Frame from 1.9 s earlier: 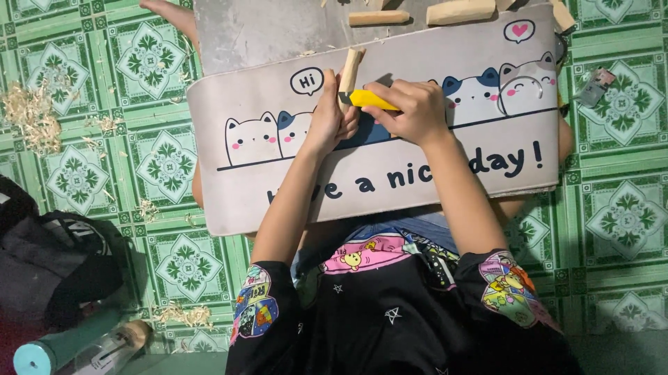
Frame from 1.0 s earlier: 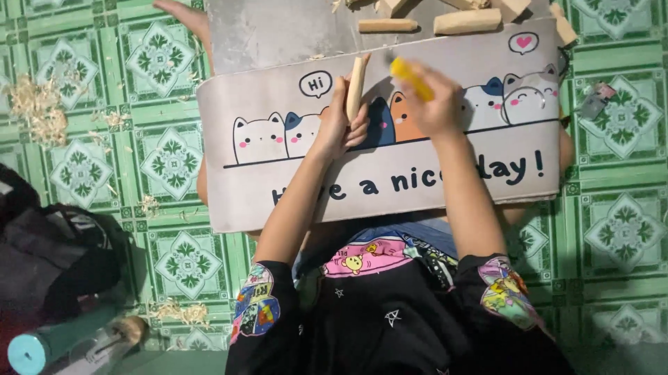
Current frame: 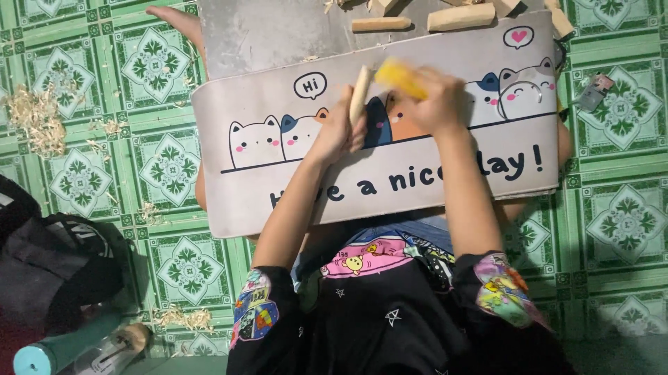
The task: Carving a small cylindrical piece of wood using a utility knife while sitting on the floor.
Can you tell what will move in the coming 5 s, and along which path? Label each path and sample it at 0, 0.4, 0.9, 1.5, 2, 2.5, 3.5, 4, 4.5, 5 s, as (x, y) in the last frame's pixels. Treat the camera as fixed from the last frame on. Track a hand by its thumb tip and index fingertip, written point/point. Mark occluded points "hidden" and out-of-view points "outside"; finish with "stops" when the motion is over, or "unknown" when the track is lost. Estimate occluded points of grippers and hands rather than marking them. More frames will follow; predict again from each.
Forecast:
yellow utility knife: (400, 78) (392, 95) (427, 61) (391, 98) (394, 87) (425, 54) (389, 89) (414, 85) (391, 98) (396, 90)
small cylindrical wooden stick: (359, 96) (362, 96) (373, 104) (361, 100) (361, 96) (364, 101) (358, 92) (359, 99) stops
left hand: (346, 87)/(361, 125) (347, 76)/(364, 127) (358, 90)/(370, 123) (352, 91)/(373, 87) (352, 88)/(373, 70) (355, 93)/(367, 101) (353, 99)/(364, 84) (348, 90)/(373, 81) (353, 88)/(375, 76) (352, 88)/(375, 74)
right hand: (391, 84)/(402, 66) (383, 101)/(388, 81) (411, 69)/(421, 64) (380, 102)/(386, 85) (386, 91)/(391, 74) (411, 68)/(420, 47) (381, 95)/(385, 77) (407, 92)/(412, 70) (384, 105)/(390, 86) (387, 95)/(393, 80)

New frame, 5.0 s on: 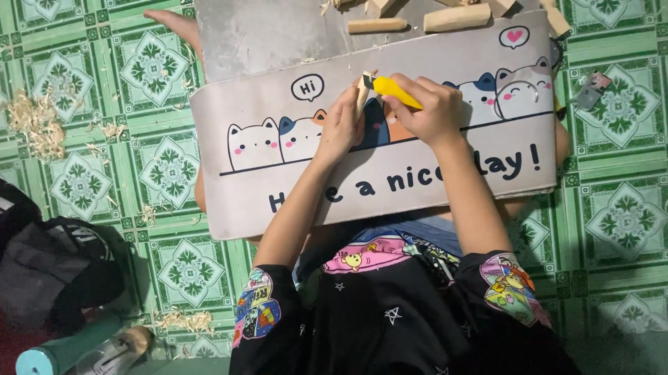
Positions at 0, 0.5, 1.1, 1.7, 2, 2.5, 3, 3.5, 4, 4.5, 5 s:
yellow utility knife: (394, 90) (438, 32) (371, 105) (375, 101) (377, 98) (383, 94) (390, 89) (378, 100) (457, 46) (377, 109) (379, 101)
small cylindrical wooden stick: (361, 98) (357, 97) (348, 94) (350, 92) (351, 90) (355, 92) (351, 97) (353, 95) (361, 103) (353, 99) (354, 96)
left hand: (350, 88)/(373, 74) (348, 90)/(369, 82) (334, 81)/(360, 68) (336, 80)/(366, 72) (337, 78)/(368, 72) (344, 84)/(368, 89) (340, 85)/(365, 74) (338, 82)/(367, 70) (346, 88)/(376, 96) (339, 87)/(364, 71) (338, 87)/(363, 71)
right hand: (385, 95)/(391, 80) (419, 40)/(431, 23) (365, 110)/(367, 92) (370, 107)/(374, 88) (370, 106)/(375, 87) (385, 92)/(398, 76) (386, 96)/(388, 73) (371, 106)/(377, 89) (449, 51)/(452, 39) (368, 115)/(372, 96) (372, 107)/(376, 89)

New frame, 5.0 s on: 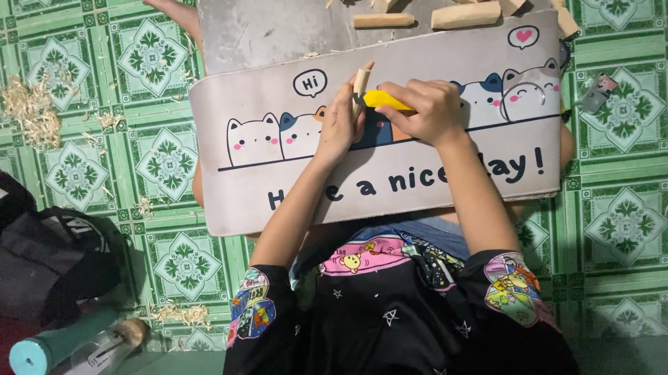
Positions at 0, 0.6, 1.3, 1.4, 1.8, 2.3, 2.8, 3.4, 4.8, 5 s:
yellow utility knife: (383, 100) (413, 79) (384, 102) (385, 100) (430, 58) (382, 109) (378, 110) (478, 31) (381, 95) (379, 98)
small cylindrical wooden stick: (358, 94) (355, 95) (359, 92) (359, 92) (362, 105) (355, 95) (353, 93) (368, 112) (351, 93) (350, 92)
left hand: (342, 85)/(368, 69) (345, 80)/(367, 63) (337, 81)/(381, 103) (336, 74)/(371, 121) (346, 88)/(383, 92) (328, 80)/(370, 69) (328, 81)/(365, 66) (355, 102)/(391, 106) (322, 78)/(363, 60) (323, 78)/(363, 62)
right hand: (376, 106)/(381, 87) (409, 85)/(412, 64) (376, 106)/(379, 89) (376, 106)/(378, 88) (415, 71)/(426, 53) (373, 117)/(377, 100) (369, 116)/(372, 100) (469, 30)/(476, 10) (373, 99)/(374, 85) (372, 103)/(372, 88)

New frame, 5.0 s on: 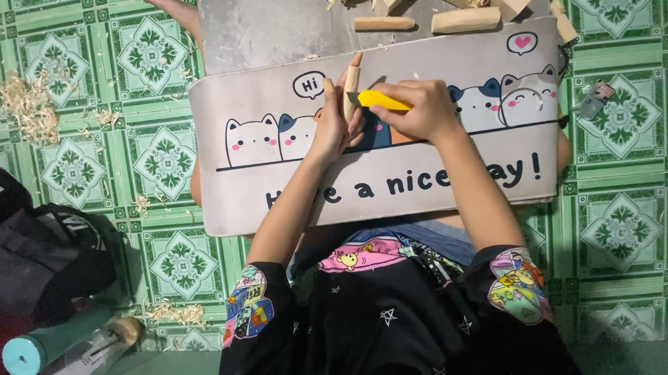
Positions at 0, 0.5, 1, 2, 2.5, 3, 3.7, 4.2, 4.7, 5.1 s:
yellow utility knife: (379, 100) (443, 49) (388, 96) (384, 100) (458, 56) (377, 106) (440, 52) (382, 102) (437, 72) (381, 106)
small cylindrical wooden stick: (351, 94) (373, 120) (361, 100) (355, 99) (359, 100) (352, 92) stops
left hand: (323, 79)/(363, 64) (360, 103)/(385, 106) (338, 81)/(380, 98) (342, 89)/(361, 122) (344, 84)/(382, 82) (327, 80)/(365, 61) (341, 92)/(373, 98) (335, 83)/(363, 62) (334, 79)/(363, 57) (330, 83)/(370, 70)
right hand: (372, 105)/(372, 90) (422, 54)/(431, 40) (379, 101)/(384, 85) (375, 106)/(378, 88) (441, 61)/(448, 44) (368, 113)/(373, 96) (429, 60)/(436, 38) (374, 112)/(380, 92) (431, 76)/(432, 56) (371, 113)/(377, 95)

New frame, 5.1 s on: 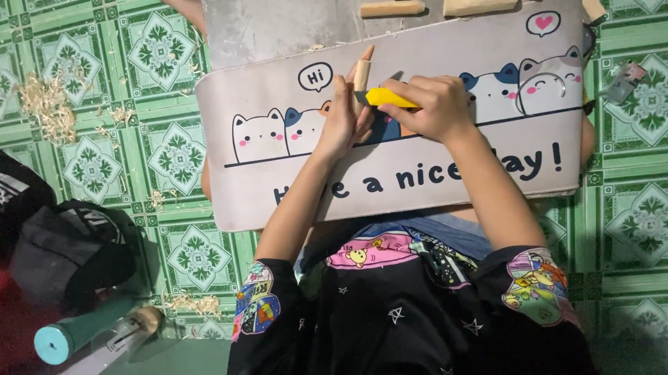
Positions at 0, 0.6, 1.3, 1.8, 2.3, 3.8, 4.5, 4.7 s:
yellow utility knife: (387, 98) (391, 86) (384, 100) (384, 102) (417, 77) (389, 95) (424, 68) (392, 97)
left hand: (333, 75)/(375, 60) (341, 73)/(367, 50) (337, 68)/(378, 66) (339, 64)/(367, 110) (356, 77)/(377, 109) (340, 77)/(374, 79) (343, 75)/(375, 53) (338, 79)/(369, 51)
right hand: (378, 105)/(384, 86) (380, 99)/(388, 74) (375, 106)/(379, 88) (377, 110)/(381, 90) (406, 85)/(413, 62) (382, 102)/(388, 81) (419, 75)/(423, 55) (386, 109)/(391, 85)

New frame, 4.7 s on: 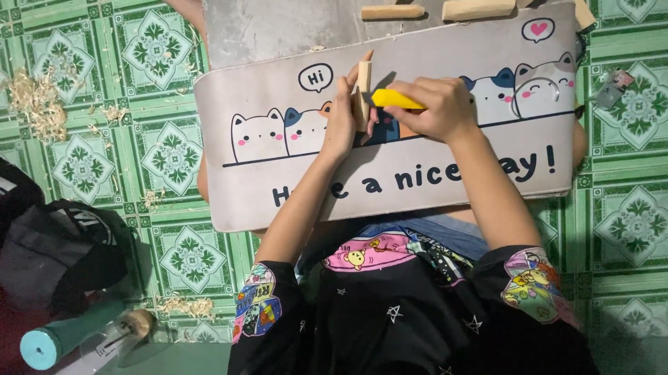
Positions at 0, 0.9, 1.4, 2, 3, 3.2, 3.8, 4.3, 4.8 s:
yellow utility knife: (392, 99) (446, 59) (395, 97) (401, 82) (387, 97) (390, 92) (469, 43) (382, 110) (385, 107)
left hand: (341, 80)/(371, 53) (353, 89)/(375, 64) (348, 90)/(373, 62) (353, 85)/(371, 60) (345, 74)/(373, 53) (349, 74)/(375, 53) (353, 77)/(389, 79) (344, 73)/(381, 67) (350, 75)/(380, 60)
right hand: (386, 110)/(391, 87) (436, 64)/(444, 43) (385, 108)/(392, 88) (390, 89)/(399, 69) (378, 108)/(387, 86) (380, 103)/(390, 80) (459, 43)/(457, 27) (376, 119)/(379, 99) (379, 117)/(384, 98)

